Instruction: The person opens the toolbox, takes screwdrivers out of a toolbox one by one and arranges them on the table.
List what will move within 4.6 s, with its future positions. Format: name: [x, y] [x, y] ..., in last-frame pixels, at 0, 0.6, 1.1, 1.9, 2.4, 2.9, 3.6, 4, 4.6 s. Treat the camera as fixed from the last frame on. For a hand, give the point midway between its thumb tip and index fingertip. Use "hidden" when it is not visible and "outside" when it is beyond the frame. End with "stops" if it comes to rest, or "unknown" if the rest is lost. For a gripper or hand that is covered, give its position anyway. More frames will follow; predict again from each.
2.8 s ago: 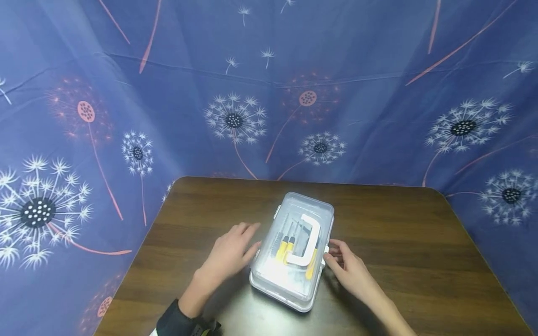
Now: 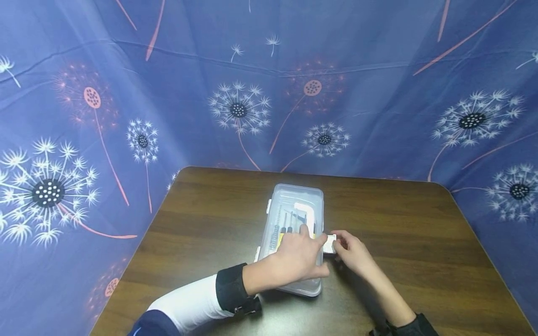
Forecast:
left hand: [330, 255] [325, 236] [314, 232] [290, 220] [260, 206] [256, 213] [240, 220] [234, 220] [235, 232]
right hand: [340, 239] [334, 239] [336, 239] [338, 244] [343, 242] [350, 243] stops

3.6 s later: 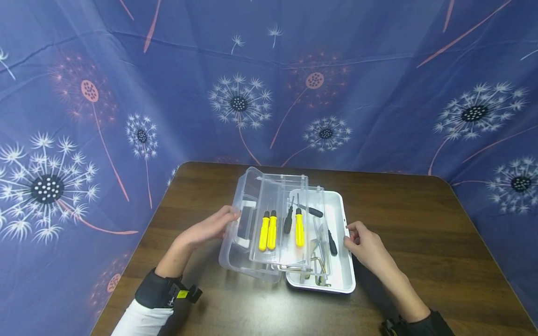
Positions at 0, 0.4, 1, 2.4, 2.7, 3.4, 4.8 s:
yellow-handled screwdriver: [272, 225] [272, 225] [272, 225] [272, 225] [272, 225] [224, 235] [261, 228]
left hand: [242, 216] [236, 216] [237, 227] [232, 223] [235, 224] stops
right hand: [354, 237] [354, 236] [354, 235] [296, 224] [255, 224] [245, 232] [266, 225]

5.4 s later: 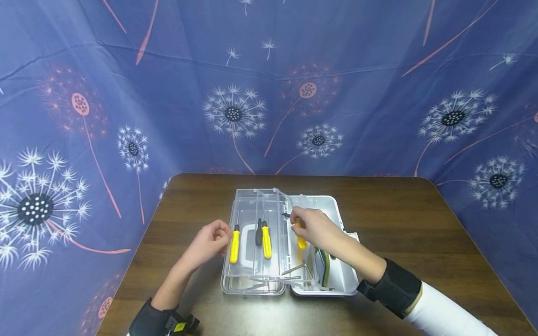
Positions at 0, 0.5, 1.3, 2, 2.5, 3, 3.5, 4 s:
yellow-handled screwdriver: [299, 231] [321, 231] [364, 231] [374, 243] [376, 244] [368, 240] stops
right hand: [298, 228] [321, 230] [367, 230] [380, 242] [385, 244] [364, 241] [352, 248] [355, 243]

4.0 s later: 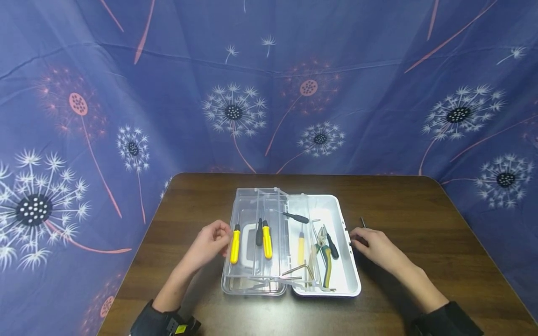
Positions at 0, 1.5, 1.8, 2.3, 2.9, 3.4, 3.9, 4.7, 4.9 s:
yellow-handled screwdriver: [235, 239] [235, 239] [236, 241] [240, 241] [245, 233] [266, 230] [299, 221] [355, 220] [368, 222]
right hand: [357, 243] [242, 241] [241, 244] [240, 246] [240, 238] [261, 231] [296, 223] [356, 219] [372, 223]

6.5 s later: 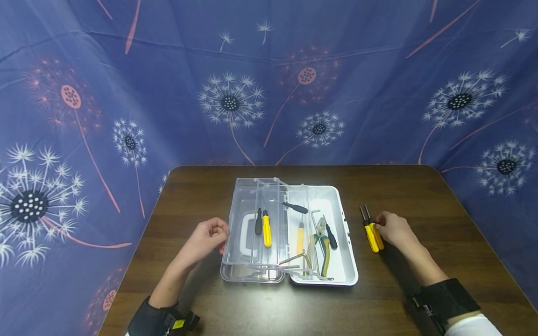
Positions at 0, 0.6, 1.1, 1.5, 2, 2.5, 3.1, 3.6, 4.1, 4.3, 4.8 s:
small black screwdriver: [259, 219] [259, 219] [259, 219] [259, 219] [259, 224] [261, 227] [267, 213] [292, 206] [342, 210] [358, 211] [383, 217]
right hand: [385, 226] [347, 204] [277, 212] [259, 222] [262, 224] [262, 227] [263, 224] [291, 214] [339, 216] [357, 220] [392, 224]

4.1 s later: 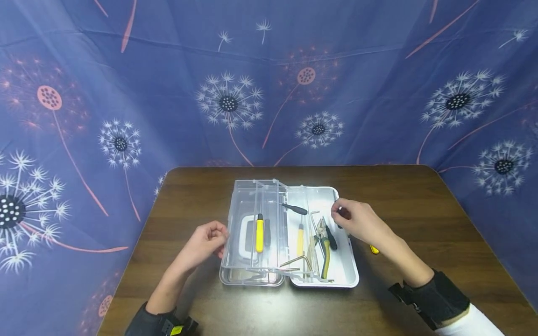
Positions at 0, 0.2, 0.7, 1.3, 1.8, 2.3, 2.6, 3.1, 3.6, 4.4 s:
small black screwdriver: [342, 211] [358, 212] [383, 218] [381, 226] [381, 228] stops
right hand: [339, 218] [357, 221] [391, 224] [396, 236] [391, 235] [389, 227] [369, 214] [315, 207] [274, 223] [262, 238]

